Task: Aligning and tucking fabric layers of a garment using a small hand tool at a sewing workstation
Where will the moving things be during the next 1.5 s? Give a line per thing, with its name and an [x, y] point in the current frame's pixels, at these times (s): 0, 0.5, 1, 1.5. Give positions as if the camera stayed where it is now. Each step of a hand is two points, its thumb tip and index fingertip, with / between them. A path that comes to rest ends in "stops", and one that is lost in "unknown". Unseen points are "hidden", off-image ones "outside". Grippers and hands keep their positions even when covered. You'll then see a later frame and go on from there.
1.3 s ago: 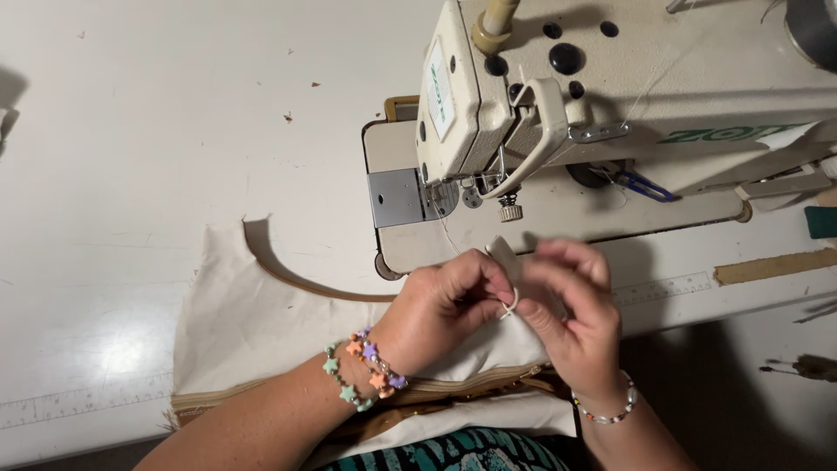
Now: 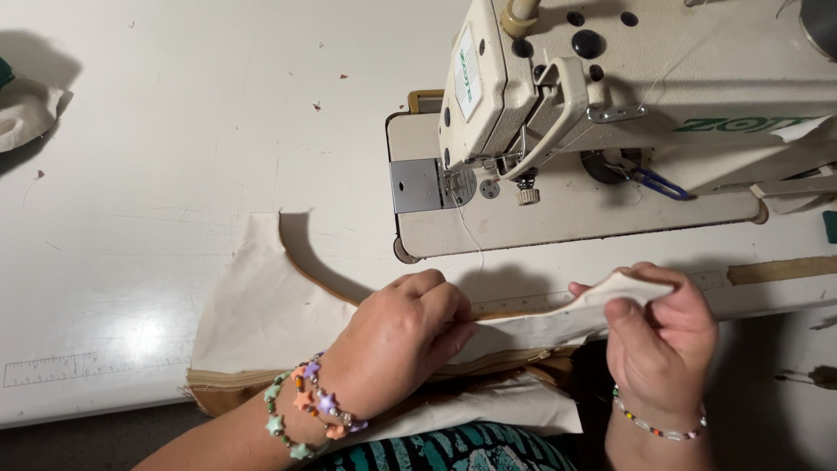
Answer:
cream and brown garment piece with zipper: [392, 356] [387, 343] [385, 340] [381, 337]
left hand: [471, 320]/[456, 317] [458, 305]/[444, 319] [457, 300]/[439, 317] [455, 301]/[436, 314]
right hand: [615, 302]/[637, 275] [563, 220]/[572, 209] [624, 174]/[633, 176] [613, 191]/[619, 199]

